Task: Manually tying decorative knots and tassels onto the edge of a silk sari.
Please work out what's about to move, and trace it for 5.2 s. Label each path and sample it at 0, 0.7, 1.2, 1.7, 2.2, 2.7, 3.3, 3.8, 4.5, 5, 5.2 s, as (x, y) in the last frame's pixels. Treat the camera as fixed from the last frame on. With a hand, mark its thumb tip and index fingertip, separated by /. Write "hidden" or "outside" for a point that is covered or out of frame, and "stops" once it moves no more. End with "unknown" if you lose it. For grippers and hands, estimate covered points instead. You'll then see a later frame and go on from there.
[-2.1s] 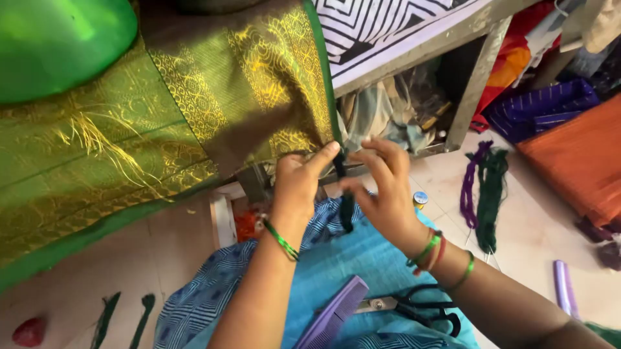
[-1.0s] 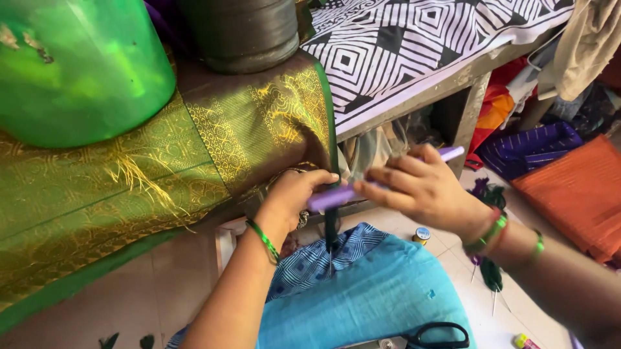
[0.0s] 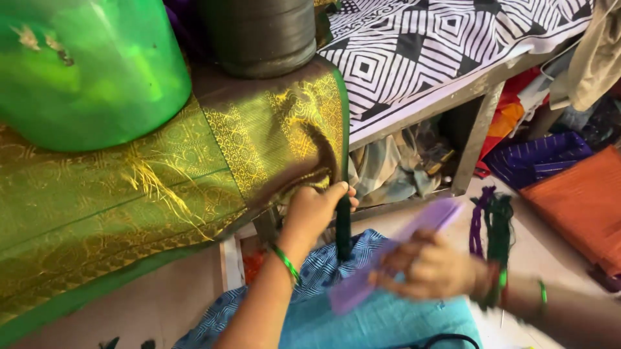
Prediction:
purple comb: (393, 256) (368, 322) stops
dark green thread bundle: (343, 221) (359, 232) (349, 213) (352, 227) (350, 209) (358, 233) (345, 207) (336, 231) (350, 210) (353, 230) (351, 227)
gold thread strand: hidden hidden hidden hidden hidden hidden hidden (293, 194) (369, 193) (350, 208) (351, 218)
left hand: (344, 186)/(352, 196) (354, 209)/(353, 203) (349, 208)/(346, 202) (339, 206)/(348, 218) (347, 204)/(348, 203) (353, 203)/(359, 202) (344, 192)/(349, 190) (342, 196)/(341, 208) (344, 197)/(349, 197) (345, 195)/(353, 196) (343, 193)/(349, 192)
right hand: (390, 271)/(374, 274) (356, 198)/(349, 205) (348, 192)/(337, 195) (353, 208)/(346, 222) (350, 195)/(342, 197) (359, 204)/(351, 215) (264, 239)/(262, 223) (333, 212)/(331, 209) (418, 204)/(409, 197) (374, 244)/(352, 210) (387, 248)/(376, 212)

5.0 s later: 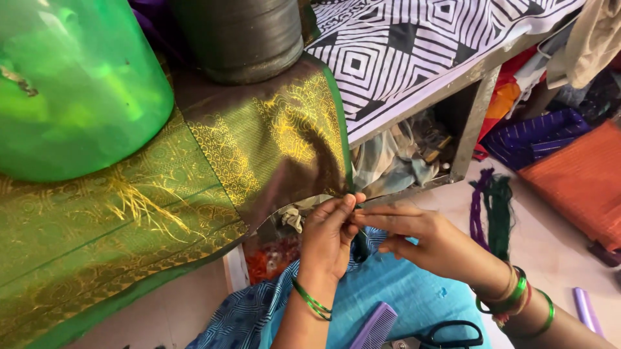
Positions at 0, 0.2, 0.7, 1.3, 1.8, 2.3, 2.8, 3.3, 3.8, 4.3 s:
dark green thread bundle: (358, 236) (356, 232) (355, 236) (354, 235) (347, 235) (354, 220) (361, 206) (360, 244) stops
gold thread strand: (355, 213) (356, 223) (356, 223) (356, 225) (370, 202) (335, 205) (351, 194) (368, 206) (335, 198) (366, 196)
left hand: (349, 198)/(357, 199) (346, 197)/(353, 195) (350, 200)/(355, 205) (347, 197)/(353, 197) (357, 208)/(357, 218) (347, 207)/(351, 199) (358, 202)/(359, 205) (355, 205)/(356, 205) (352, 204)/(348, 205) (353, 208)/(354, 206)
right hand: (382, 252)/(359, 218) (396, 254)/(382, 217) (379, 217)/(369, 217) (370, 242)/(372, 233) (387, 198)/(378, 191) (339, 204)/(333, 195) (341, 187)/(337, 177) (401, 211)/(384, 205) (351, 187)/(350, 185) (389, 191)/(379, 188)

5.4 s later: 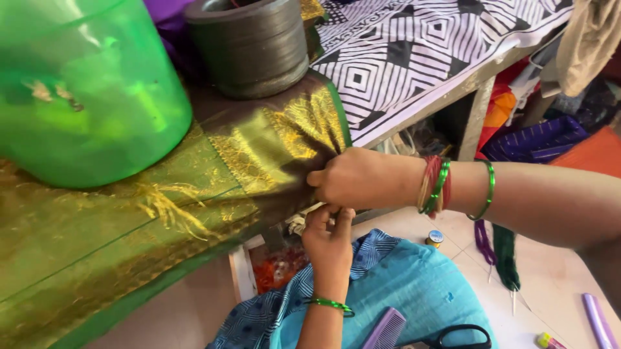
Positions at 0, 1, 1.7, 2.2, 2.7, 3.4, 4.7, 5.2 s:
dark green thread bundle: hidden hidden (361, 238) (355, 227) (357, 224) (354, 225) hidden (357, 239)
gold thread strand: hidden hidden (355, 199) (348, 196) (348, 195) (347, 200) (352, 204) (342, 203)
left hand: (349, 209)/(345, 207) (355, 208)/(353, 210) (351, 203)/(352, 200) (331, 208)/(335, 234) (339, 200)/(333, 196) (350, 211)/(345, 211) (359, 213)/(358, 206) (345, 213)/(344, 211)
right hand: (343, 196)/(341, 187) (347, 204)/(347, 197) (364, 197)/(363, 197) (361, 195)/(359, 196) (358, 196)/(360, 199) (357, 196)/(355, 197) (376, 208)/(365, 201) (363, 216)/(343, 205)

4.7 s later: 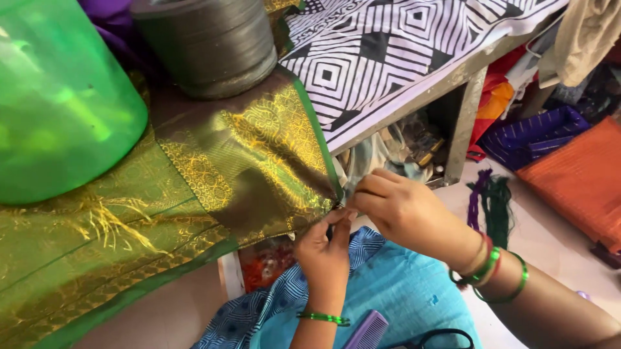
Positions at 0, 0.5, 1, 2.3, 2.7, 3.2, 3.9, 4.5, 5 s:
dark green thread bundle: hidden (346, 244) (341, 228) (340, 233) stops
gold thread strand: (342, 208) (330, 208) (340, 207) (343, 198) (338, 196) (351, 194) (326, 198) (338, 199) (336, 203)
left hand: (350, 217)/(349, 210) (334, 217)/(334, 215) (340, 214)/(339, 212) (329, 209)/(327, 201) (329, 195)/(324, 199) (343, 196)/(341, 191) (327, 205)/(321, 205) (331, 202)/(325, 205) (314, 197)/(312, 202)
right hand: (364, 214)/(353, 207) (351, 222)/(328, 211) (352, 204)/(348, 200) (359, 197)/(354, 192) (366, 198)/(349, 197) (361, 202)/(359, 196) (339, 207)/(325, 196) (356, 194)/(353, 190) (359, 200)/(360, 200)

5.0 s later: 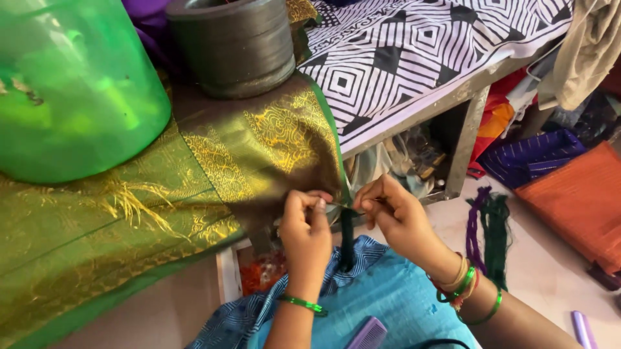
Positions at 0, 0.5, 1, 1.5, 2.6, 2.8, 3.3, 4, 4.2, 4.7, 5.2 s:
black-handled scissors: (441, 344) (441, 344) outside outside (466, 238) (454, 231) (436, 226) (413, 244) (371, 263) (297, 283) (403, 266)
dark green thread bundle: (346, 238) (346, 238) (346, 238) (352, 267) (351, 246) stops
left hand: (321, 200)/(319, 204) (347, 224)/(347, 223) (355, 220)/(352, 223) (346, 226)/(343, 227) (330, 215)/(333, 213) (329, 217)/(332, 216) (328, 221)/(331, 217) (243, 258)/(234, 243) (201, 272)/(209, 271) (224, 278)/(225, 271) (298, 243)/(289, 229)
right hand: (366, 204)/(367, 203) (368, 265)/(362, 261) unknown

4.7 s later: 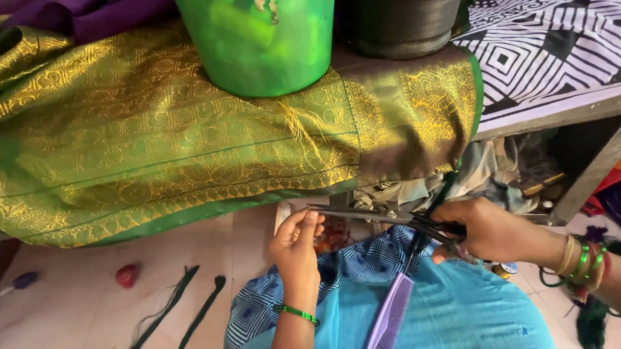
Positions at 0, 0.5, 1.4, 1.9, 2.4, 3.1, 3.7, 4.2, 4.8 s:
black-handled scissors: (403, 219) (509, 233) (558, 176) (546, 177) (553, 219) outside stops
dark green thread bundle: (430, 215) (430, 215) (427, 217) (430, 222) (414, 219) (404, 223) (470, 216) (457, 260) (542, 246)
left hand: (314, 214)/(315, 210) (381, 205)/(373, 192) (428, 188)/(434, 188) (431, 193)/(438, 193) (411, 196)/(417, 196) (401, 190)/(411, 188) (352, 243)/(338, 230) (473, 281)/(461, 243) (404, 274)/(402, 268)
right hand: (433, 265)/(429, 222) (526, 286)/(524, 251) (545, 241)/(547, 194) (529, 242)/(528, 193) (557, 274)/(562, 245) (401, 265)/(401, 257) (506, 198)/(502, 194) (462, 258)/(459, 249) (554, 223)/(552, 222)

